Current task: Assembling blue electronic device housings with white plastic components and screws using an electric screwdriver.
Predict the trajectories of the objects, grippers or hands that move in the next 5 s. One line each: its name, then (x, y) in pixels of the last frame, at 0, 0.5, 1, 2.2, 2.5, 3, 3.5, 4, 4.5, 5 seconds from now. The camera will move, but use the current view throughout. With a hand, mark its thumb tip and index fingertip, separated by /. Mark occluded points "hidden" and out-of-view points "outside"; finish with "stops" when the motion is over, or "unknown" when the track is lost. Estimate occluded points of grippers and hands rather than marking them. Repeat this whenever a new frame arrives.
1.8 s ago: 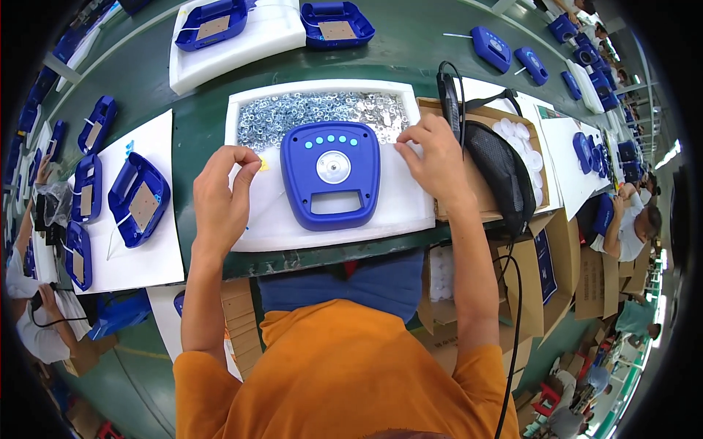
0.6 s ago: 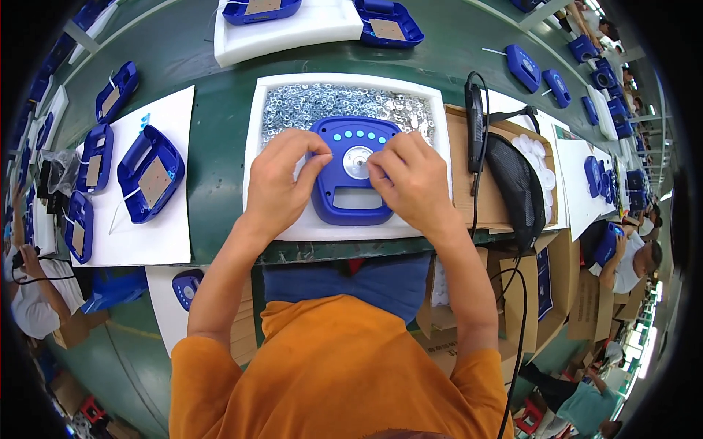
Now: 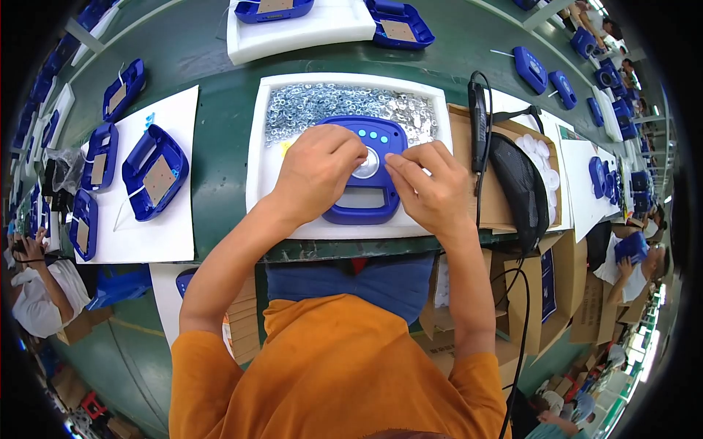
left hand: (356, 158)/(357, 153) (353, 184)/(354, 173) (349, 192)/(353, 163) (355, 199)/(357, 159) (357, 202)/(354, 163) (355, 204)/(354, 165) (348, 196)/(353, 165) (345, 194)/(353, 165) stops
right hand: (390, 168)/(393, 164) (389, 180)/(390, 168) (369, 205)/(374, 175) (353, 222)/(380, 215) (354, 225)/(379, 216) (353, 222)/(378, 218) (351, 223)/(381, 224) (350, 223)/(381, 222) (352, 222)/(380, 222) (358, 214)/(380, 215)

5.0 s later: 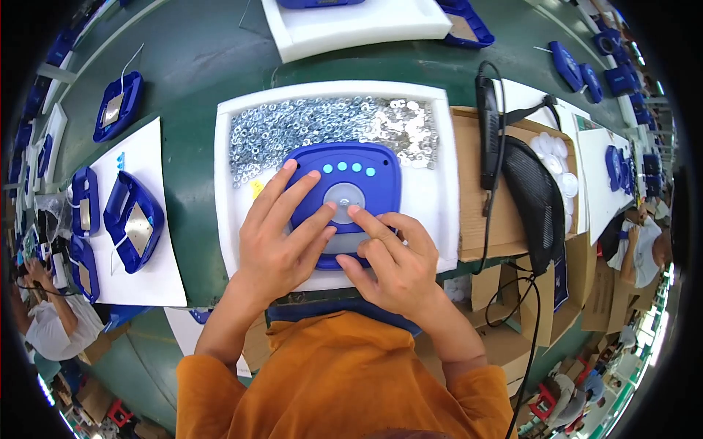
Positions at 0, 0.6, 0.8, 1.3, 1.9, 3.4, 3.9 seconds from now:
black electric screwdriver: (489, 131) (480, 113) (491, 111) (552, 190) (406, 201) (437, 207) (387, 190)
left hand: (324, 230)/(331, 208) (327, 216)/(331, 202) (324, 218)/(327, 203) (329, 210)/(334, 196) stops
right hand: (345, 254)/(369, 255) (468, 131)/(493, 125) (481, 122)/(505, 124) (541, 177)/(563, 121) (328, 177)/(361, 138) (372, 160)/(382, 118) (295, 178)/(328, 164)

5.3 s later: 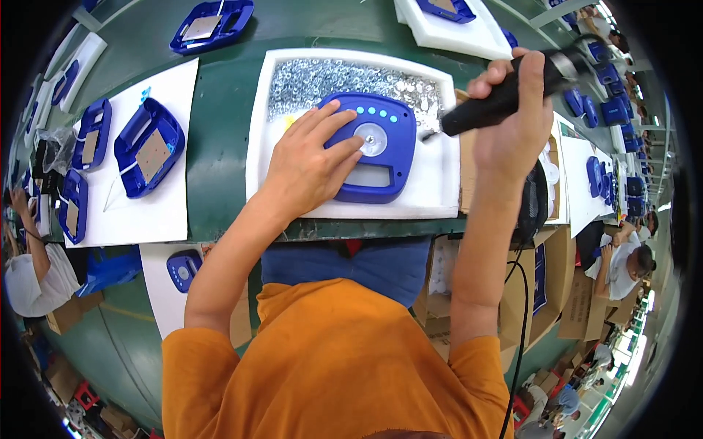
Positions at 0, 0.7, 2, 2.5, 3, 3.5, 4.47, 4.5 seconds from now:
blue device housing with white disc: (369, 148) (362, 146) outside outside stops
blue device housing with exposed circuit board: (510, 40) (510, 40) (494, 64) (354, 95) (364, 113) (374, 148) stops
black electric screwdriver: (511, 97) (495, 117) stops
small metal nut: (370, 139) (363, 139) hidden outside stops
left hand: (352, 156)/(358, 142) (339, 203)/(336, 185) (449, 63)/(526, 10) (312, 94)/(293, 66) (305, 90)/(299, 86) (296, 114)/(297, 110) (303, 109)/(300, 109) (301, 109)/(299, 109)
right hand: (521, 63)/(504, 63) (513, 61)/(512, 69) (523, 90)/(521, 81) (417, 138)/(429, 83) (410, 129)/(408, 116) (430, 145)/(432, 154) (534, 133)/(537, 137) (537, 130)/(540, 133)

